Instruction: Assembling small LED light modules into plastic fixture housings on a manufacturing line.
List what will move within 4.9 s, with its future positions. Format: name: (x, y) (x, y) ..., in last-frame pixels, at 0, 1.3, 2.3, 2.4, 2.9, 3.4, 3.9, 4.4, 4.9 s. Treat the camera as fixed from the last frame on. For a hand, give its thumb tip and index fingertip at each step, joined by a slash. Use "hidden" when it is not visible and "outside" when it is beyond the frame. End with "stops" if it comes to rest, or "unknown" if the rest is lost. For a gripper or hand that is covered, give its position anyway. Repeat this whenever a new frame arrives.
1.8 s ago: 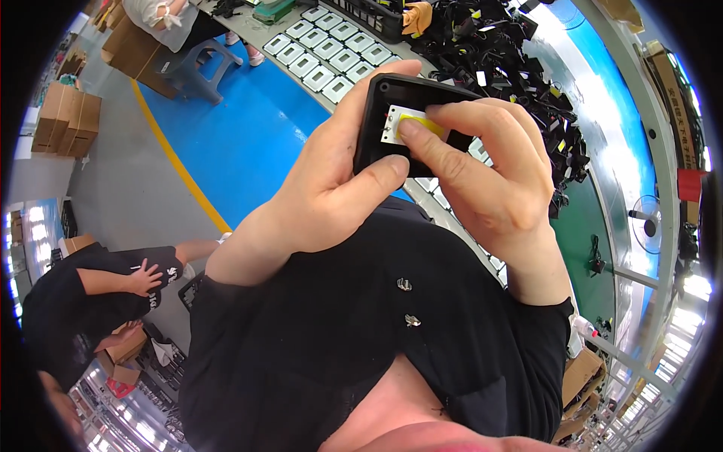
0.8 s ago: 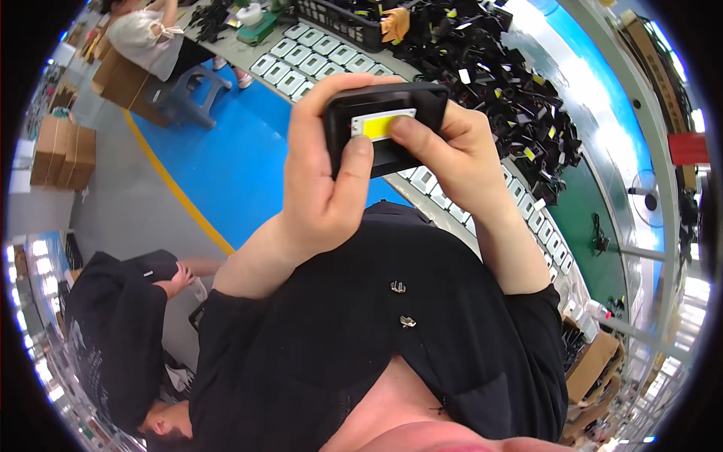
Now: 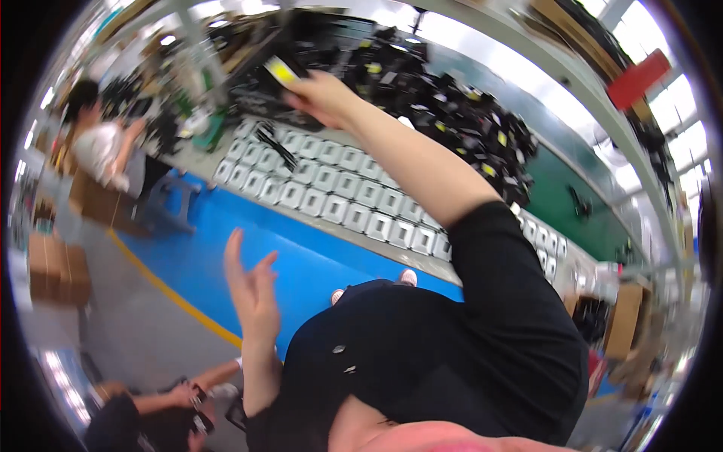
black lamp housing with wired LED: hidden (510, 191) (573, 140) (556, 133) (333, 205) (310, 263) (296, 229) (301, 218) (308, 237)
left hand: (259, 264)/(236, 234) (435, 202)/(433, 192) (365, 218)/(369, 204) (365, 219)/(369, 200) (332, 223)/(314, 168) (307, 260)/(305, 221) (316, 241)/(287, 193) (306, 205)/(283, 181) (307, 265)/(292, 187)
right hand: (286, 91)/(287, 97) (515, 193)/(516, 193) (582, 145)/(585, 139) (565, 136)/(568, 127) (355, 188)/(360, 159) (311, 233)/(273, 231) (360, 232)/(344, 214) (357, 241)/(362, 223) (345, 245)/(326, 233)

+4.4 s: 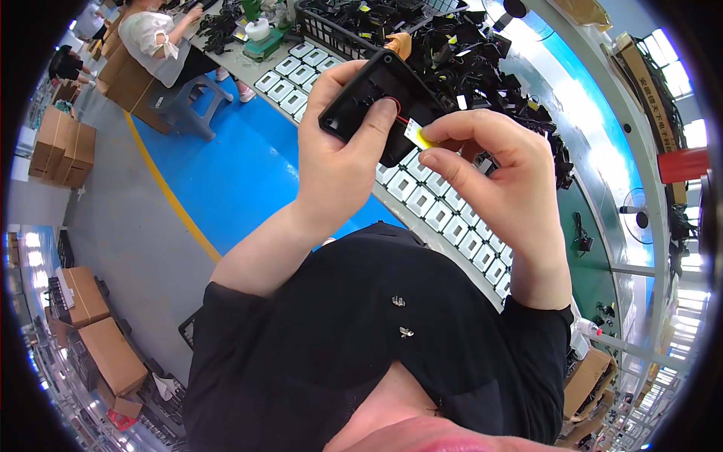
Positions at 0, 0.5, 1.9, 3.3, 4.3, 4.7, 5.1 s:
black lamp housing with wired LED: (380, 108) (383, 126) (393, 117) outside hidden hidden hidden
black lamp housing with wired LED: hidden hidden hidden hidden (566, 217) (585, 176) (445, 137)
left hand: (390, 100)/(376, 68) (371, 152)/(383, 77) (367, 122)/(370, 78) (261, 192)/(258, 165) (433, 192)/(435, 179) (479, 171)/(482, 151) (443, 137)/(443, 99)
right hand: (428, 156)/(440, 141) (416, 153)/(414, 123) (401, 116)/(390, 100) (385, 8)/(382, 11) (564, 223)/(564, 223) (582, 204)/(590, 198) (470, 183)/(474, 165)

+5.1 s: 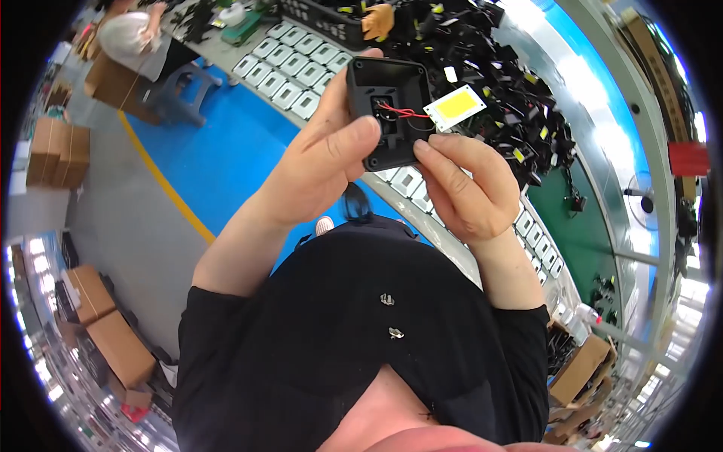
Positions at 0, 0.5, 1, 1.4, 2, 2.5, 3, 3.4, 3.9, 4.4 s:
black lamp housing with wired LED: (391, 113) (282, 120) (272, 105) (287, 94) (235, 108) (230, 103) (241, 105) (247, 123) (326, 104) (333, 94)
left hand: (374, 115)/(389, 68) (289, 158)/(273, 83) (285, 116)/(256, 69) (299, 83)/(277, 58) (198, 137)/(228, 50) (193, 159)/(215, 56) (221, 164)/(215, 63) (241, 118)/(237, 69) (292, 110)/(283, 67) (321, 87)/(302, 58)
right hand: (431, 166)/(430, 145) (364, 136)/(350, 120) (345, 140)/(351, 120) (352, 135)/(353, 116) (287, 133)/(267, 108) (279, 140)/(244, 110) (292, 141)/(253, 104) (277, 150)/(254, 127) (333, 100)/(330, 91) (354, 87)/(366, 93)

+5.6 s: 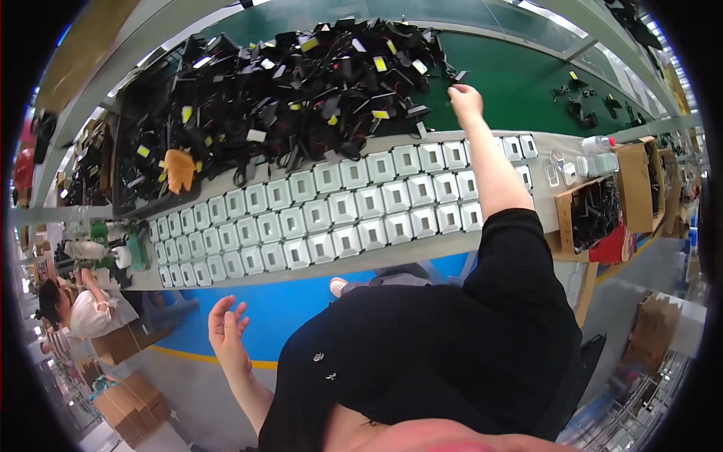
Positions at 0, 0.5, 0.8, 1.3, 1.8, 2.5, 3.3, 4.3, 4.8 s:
black lamp housing with wired LED: (456, 79) (483, 73) (426, 68) (206, 363) (198, 397) (167, 382) (173, 416) (230, 404) (194, 412)
right hand: (448, 87)/(450, 86) (475, 79)/(478, 80) (450, 86)/(447, 78) (243, 348)/(223, 362) (193, 376)/(183, 385) (189, 389)/(185, 375) (191, 411)/(177, 418) (224, 403)/(209, 413) (210, 408)/(197, 419)

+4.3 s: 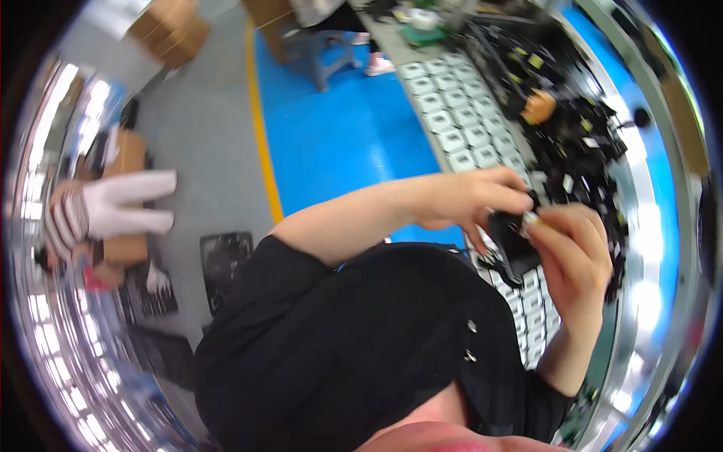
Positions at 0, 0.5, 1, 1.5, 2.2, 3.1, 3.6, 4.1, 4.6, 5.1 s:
black lamp housing with wired LED: (517, 236) (497, 176) (514, 188) (509, 228) (511, 211) (497, 196) (498, 183) (486, 164) (560, 66) hidden
left hand: (528, 204)/(524, 204) (481, 146)/(501, 135) (519, 180)/(523, 149) (486, 251)/(519, 183) (486, 224)/(516, 161) (497, 200)/(507, 162) (495, 179)/(494, 155) (484, 164)/(471, 145) (380, 159)/(385, 131) (479, 148)/(485, 137)
right hand: (543, 239)/(545, 224) (532, 216)/(540, 204) (535, 230)/(546, 217) (506, 249)/(513, 230) (507, 247)/(513, 213) (507, 194)/(501, 191) (505, 181)/(504, 169) (495, 158)/(493, 148) (568, 77)/(547, 68) (581, 284)/(579, 279)

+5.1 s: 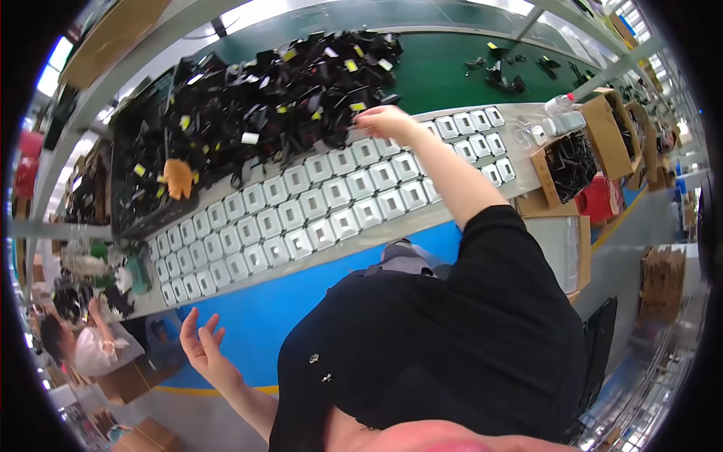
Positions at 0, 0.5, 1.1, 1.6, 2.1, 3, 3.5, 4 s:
black lamp housing with wired LED: (495, 72) (495, 72) (493, 68) (389, 40) (193, 361) (210, 386) (214, 393) (215, 400)
left hand: (201, 329)/(193, 314) (297, 222)/(291, 214) (328, 193)/(322, 188) (318, 157)/(359, 154) (213, 371)/(181, 334) (217, 394)/(184, 373) (211, 385)/(183, 377) (231, 410)/(183, 382)
right hand: (357, 123)/(354, 123) (486, 102)/(493, 94) (491, 77)/(496, 74) (438, 101)/(428, 83) (274, 321)/(230, 322) (254, 383)/(226, 372) (240, 368)/(217, 380) (234, 384)/(212, 400)

